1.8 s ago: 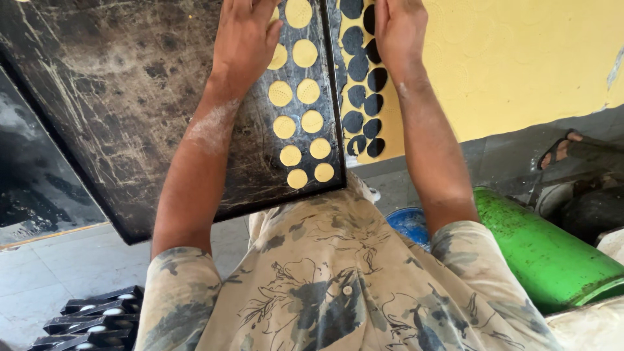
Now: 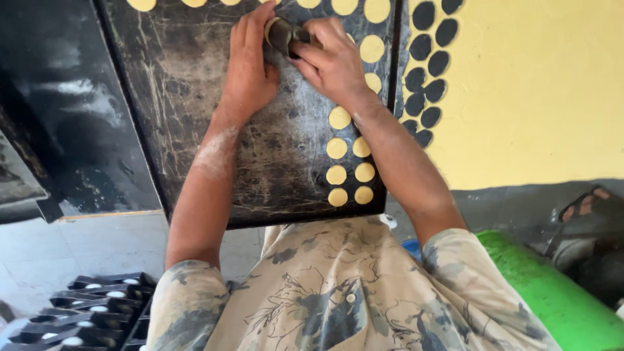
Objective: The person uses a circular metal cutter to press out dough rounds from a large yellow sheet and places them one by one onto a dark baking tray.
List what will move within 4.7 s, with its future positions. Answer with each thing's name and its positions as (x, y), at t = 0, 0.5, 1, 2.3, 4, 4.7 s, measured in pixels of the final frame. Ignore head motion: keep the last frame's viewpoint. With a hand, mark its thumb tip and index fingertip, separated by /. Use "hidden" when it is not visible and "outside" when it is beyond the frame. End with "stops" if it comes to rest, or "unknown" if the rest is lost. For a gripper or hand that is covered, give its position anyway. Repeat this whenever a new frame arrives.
metal cylindrical cutter: (283, 36) (347, 11) outside outside hidden (290, 67)
yellow dough round: hidden hidden outside (258, 44) stops
yellow dough round: hidden hidden hidden outside (217, 46) (217, 46)
left hand: (264, 62)/(271, 8) (287, 54)/(289, 34) (263, 51)/(254, 16) (235, 49)/(229, 29) (200, 52)/(193, 31) (192, 62)/(166, 31)

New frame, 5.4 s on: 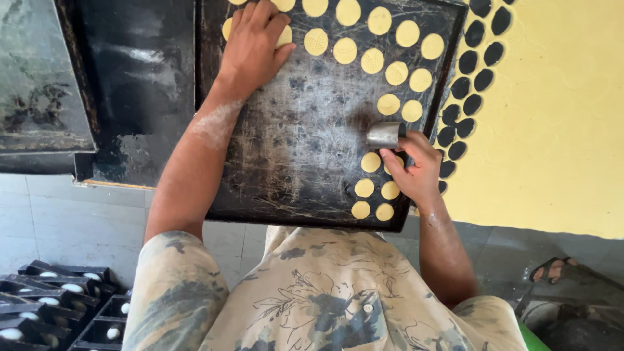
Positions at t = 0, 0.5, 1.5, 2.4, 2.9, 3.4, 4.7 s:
metal cylindrical cutter: (385, 136) (407, 140) (493, 184) (431, 168) (342, 186) (462, 176) (408, 158)
yellow dough round: hidden hidden hidden hidden hidden (366, 219) (391, 241)
left hand: (289, 48)/(285, 23) (327, 57)/(327, 30) (353, 163)/(359, 140) (328, 173)/(324, 145) (319, 185)/(331, 158) (332, 188)/(337, 178) (343, 173)/(349, 151)
right hand: (385, 151)/(394, 144) (404, 156)/(411, 149) (487, 192)/(485, 192) (432, 172)/(426, 176) (357, 202)/(360, 196) (456, 186)/(458, 186) (404, 172)/(413, 175)

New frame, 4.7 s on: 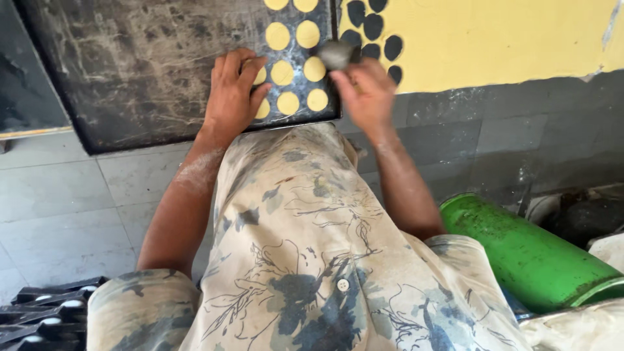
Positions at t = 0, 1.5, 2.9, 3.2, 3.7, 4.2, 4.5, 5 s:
metal cylindrical cutter: (336, 55) (416, 8) hidden outside outside outside outside outside
yellow dough round: (257, 74) (255, 109) stops
yellow dough round: hidden (261, 60) (243, 77) stops
yellow dough round: hidden hidden hidden outside (234, 1) outside stops
left hand: (269, 90)/(265, 59) (263, 65)/(261, 48) (258, 53)/(252, 27) (234, 25)/outside (241, 12)/outside (231, 8)/outside (191, 12)/outside (209, 7)/outside
right hand: (335, 73)/(346, 75) (409, 10)/(411, 21) outside (334, 14)/(333, 12) outside/(378, 3) outside (236, 12)/(241, 2) outside

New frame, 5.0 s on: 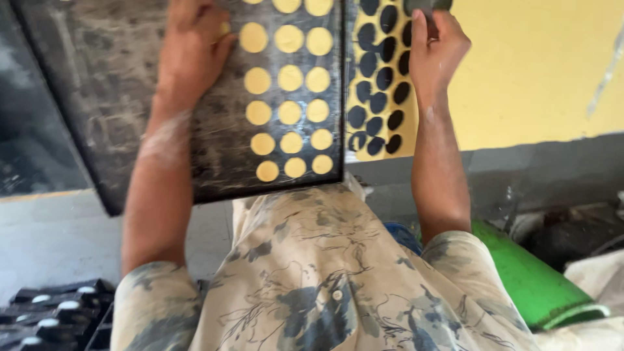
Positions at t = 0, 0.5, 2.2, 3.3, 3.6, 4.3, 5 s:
metal cylindrical cutter: (427, 4) hidden outside outside outside (154, 3) (352, 90)
yellow dough round: (223, 29) (226, 24) (246, 28) stops
yellow dough round: hidden hidden outside (176, 35) (160, 28) (170, 27) (170, 27)
left hand: (226, 42)/(223, 25) (219, 42)/(217, 21) (180, 35)/(156, 2) (185, 41)/(178, 20) (165, 41)/(167, 21) (93, 34)/outside (144, 41)/(131, 7)
right hand: (412, 14)/(414, 19) outside outside outside outside (171, 31)/(174, 19) (345, 107)/(349, 101)

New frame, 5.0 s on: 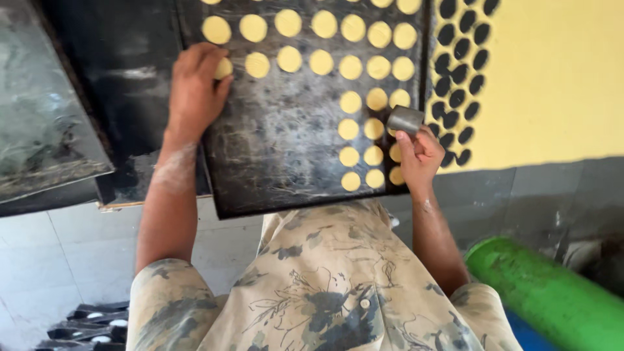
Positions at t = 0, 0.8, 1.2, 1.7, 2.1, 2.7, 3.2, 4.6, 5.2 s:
metal cylindrical cutter: (406, 120) (447, 162) (459, 156) (459, 145) (348, 173) (474, 144) (472, 122) (482, 105) (396, 129)
yellow dough round: hidden hidden hidden (449, 145) (337, 173) (321, 172) (319, 175) (316, 193) (316, 193)
yellow dough round: hidden hidden hidden hidden hidden hidden hidden (311, 149) (305, 166)
yellow dough round: hidden hidden hidden hidden hidden hidden hidden (470, 105) (311, 138)
left hand: (230, 79)/(226, 54) (338, 160)/(325, 133) (337, 169)/(330, 146) (322, 170)/(320, 159) (319, 179)/(327, 155) (322, 177)/(324, 164) (323, 179)/(323, 164) (323, 157)/(322, 142) (314, 148)/(320, 127)
right hand: (398, 135)/(401, 130) (442, 172)/(445, 174) (452, 162)/(456, 164) (472, 145)/(468, 149) (351, 184)/(356, 180) (467, 150)/(467, 153) (484, 118)/(476, 119) (500, 104)/(492, 109) (390, 144)/(399, 143)

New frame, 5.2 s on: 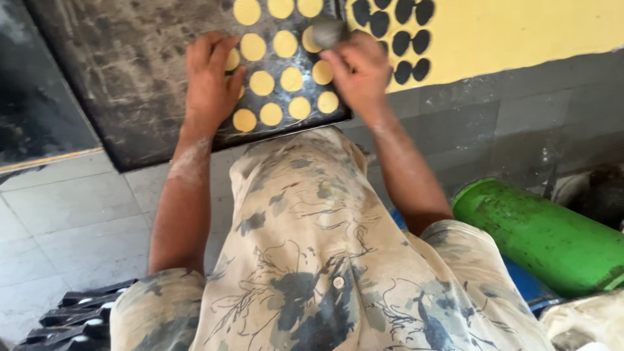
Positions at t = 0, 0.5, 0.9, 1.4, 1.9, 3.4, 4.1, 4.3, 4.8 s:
metal cylindrical cutter: (329, 32) outside (308, 14) (331, 32) hidden hidden (195, 17) (286, 6) hidden
yellow dough round: (231, 59) (239, 55) (229, 73) stops
yellow dough round: hidden hidden hidden (214, 37) (211, 28) (231, 38) stops
yellow dough round: hidden hidden hidden hidden hidden hidden (149, 26) (167, 40) (154, 38)
left hand: (240, 72)/(236, 41) (239, 63)/(240, 45) (216, 59)/(200, 21) (230, 49)/(219, 22) (220, 39)/(214, 13) (198, 45)/(194, 16) (154, 51)/(136, 2) (178, 47)/(162, 16) (163, 56)/(159, 29)
right hand: (324, 53)/(335, 51) outside (313, 33)/(309, 26) (323, 51)/(334, 45) outside unknown

